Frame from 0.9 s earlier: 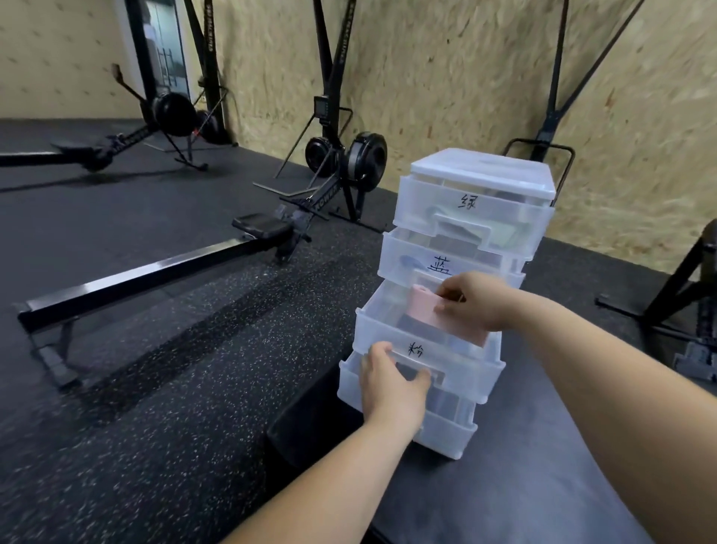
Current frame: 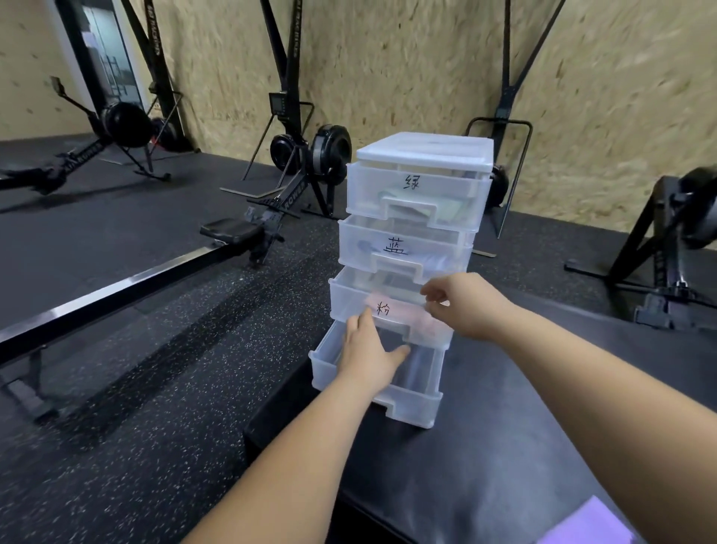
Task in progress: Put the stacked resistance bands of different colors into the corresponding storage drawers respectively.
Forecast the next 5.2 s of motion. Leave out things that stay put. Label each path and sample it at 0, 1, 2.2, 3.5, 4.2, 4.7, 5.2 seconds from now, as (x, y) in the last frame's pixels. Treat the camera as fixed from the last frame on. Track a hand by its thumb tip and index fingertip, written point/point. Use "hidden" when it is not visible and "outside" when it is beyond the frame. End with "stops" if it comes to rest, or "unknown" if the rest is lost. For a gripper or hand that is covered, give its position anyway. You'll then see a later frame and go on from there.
purple resistance bands: (588, 527) (588, 527) (569, 535) (381, 361) (386, 376) stops
left hand: (409, 343)/(367, 307) (591, 528)/(556, 463) (570, 503)/(566, 495) (386, 397)/(346, 384) (378, 403)/(337, 380) (370, 392)/(334, 349) (372, 230)/(346, 180)
right hand: (430, 304)/(426, 294) (611, 515)/(610, 478) (599, 513)/(597, 483) (376, 356)/(372, 354) (393, 371)/(390, 349) (429, 387)/(421, 346) (431, 268)/(435, 234)

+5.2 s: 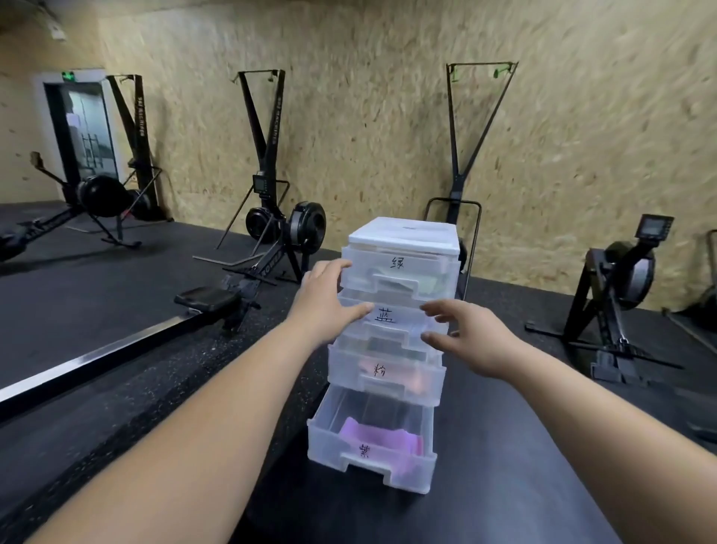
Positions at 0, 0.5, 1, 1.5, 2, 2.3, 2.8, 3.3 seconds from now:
clear drawer labeled 蓝 (blue): (388, 322) (388, 322) (383, 320) (394, 307) stops
clear drawer labeled 粉 (pink): (383, 372) (383, 372) (383, 372) (383, 372) (382, 367) (386, 358) (389, 343) (389, 343)
clear drawer labeled 紫 (purple): (373, 442) (373, 442) (373, 442) (373, 442) (373, 442) (373, 442) (373, 442) (374, 425)
left hand: (372, 304)/(348, 263) (379, 263)/(365, 231) (367, 267)/(364, 233) stops
right hand: (423, 336)/(423, 307) (413, 297)/(415, 273) (407, 326)/(406, 305) (411, 342)/(416, 314) (401, 378)/(397, 360) (405, 386)/(400, 365) (406, 388)/(399, 361) (402, 469)/(383, 445)

